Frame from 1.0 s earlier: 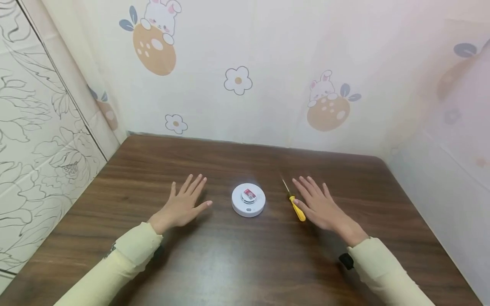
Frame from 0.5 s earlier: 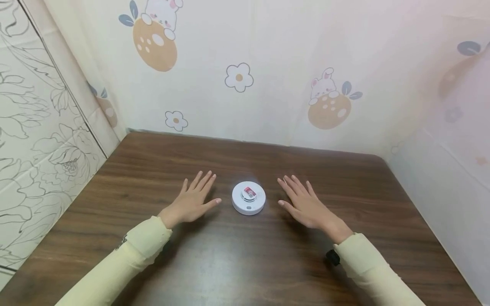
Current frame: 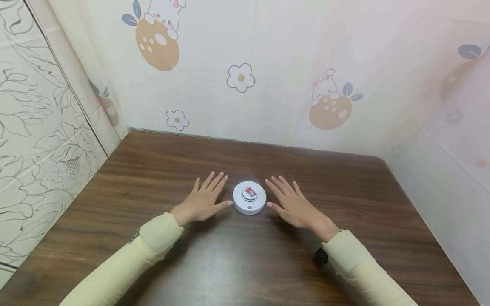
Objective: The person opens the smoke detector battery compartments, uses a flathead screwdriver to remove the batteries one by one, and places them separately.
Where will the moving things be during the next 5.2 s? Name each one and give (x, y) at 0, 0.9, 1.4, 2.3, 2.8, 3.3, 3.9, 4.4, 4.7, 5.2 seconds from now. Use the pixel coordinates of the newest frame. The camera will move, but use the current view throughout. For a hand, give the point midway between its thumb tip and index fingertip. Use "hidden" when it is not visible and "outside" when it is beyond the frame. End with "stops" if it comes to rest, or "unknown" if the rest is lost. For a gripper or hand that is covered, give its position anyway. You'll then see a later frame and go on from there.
left hand: (236, 189) (250, 197) (255, 197) (254, 197) (255, 195) (254, 197) (253, 193) (251, 191) (251, 190) (245, 187)
right hand: (275, 193) (260, 197) (261, 199) (262, 199) (264, 196) (265, 194) (269, 193) (269, 193) stops

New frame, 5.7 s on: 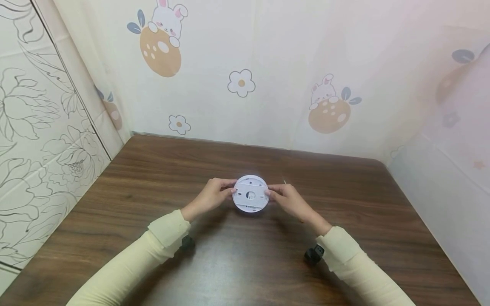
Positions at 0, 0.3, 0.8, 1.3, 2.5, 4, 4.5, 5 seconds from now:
left hand: (245, 187) (244, 188) (244, 193) (244, 199) (247, 191) (249, 203) stops

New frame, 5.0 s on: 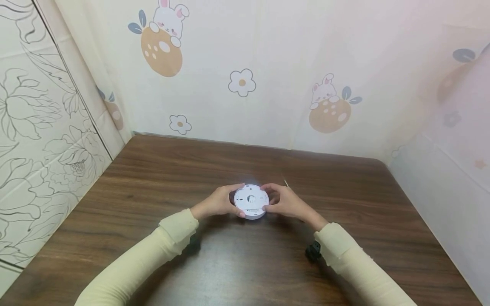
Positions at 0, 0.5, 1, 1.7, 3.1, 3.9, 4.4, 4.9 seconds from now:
white plastic cover plate: (251, 199) (251, 199) (250, 198) (251, 199) (251, 197) (255, 187) (261, 176) (265, 171)
right hand: (269, 200) (266, 198) (261, 199) (262, 198) (265, 189) (270, 179) (276, 171) (281, 166)

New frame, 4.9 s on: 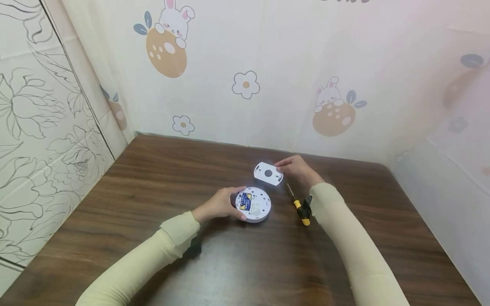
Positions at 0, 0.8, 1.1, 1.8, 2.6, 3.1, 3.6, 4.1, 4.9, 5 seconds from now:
right hand: (284, 169) (289, 171) (290, 173) (289, 173) (290, 174) (295, 176) (299, 182) (303, 187) (307, 196) (306, 197)

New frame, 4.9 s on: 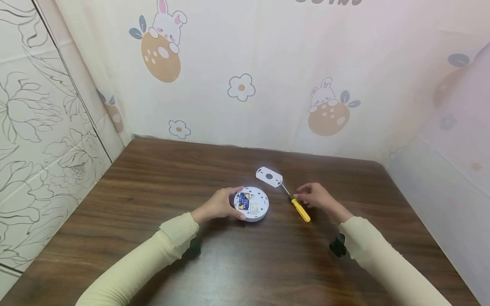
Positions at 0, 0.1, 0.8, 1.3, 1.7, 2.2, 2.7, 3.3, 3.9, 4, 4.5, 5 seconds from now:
yellow-handled screwdriver: (294, 201) (294, 201) (294, 202) (297, 202) (300, 199) (301, 198) (299, 197) (294, 201) (288, 202) (286, 202) (280, 204) (282, 206)
right hand: (304, 195) (304, 197) (305, 207) (306, 207) (309, 204) (310, 202) (308, 201) (303, 203) (297, 204) (295, 205) (288, 206) (289, 211)

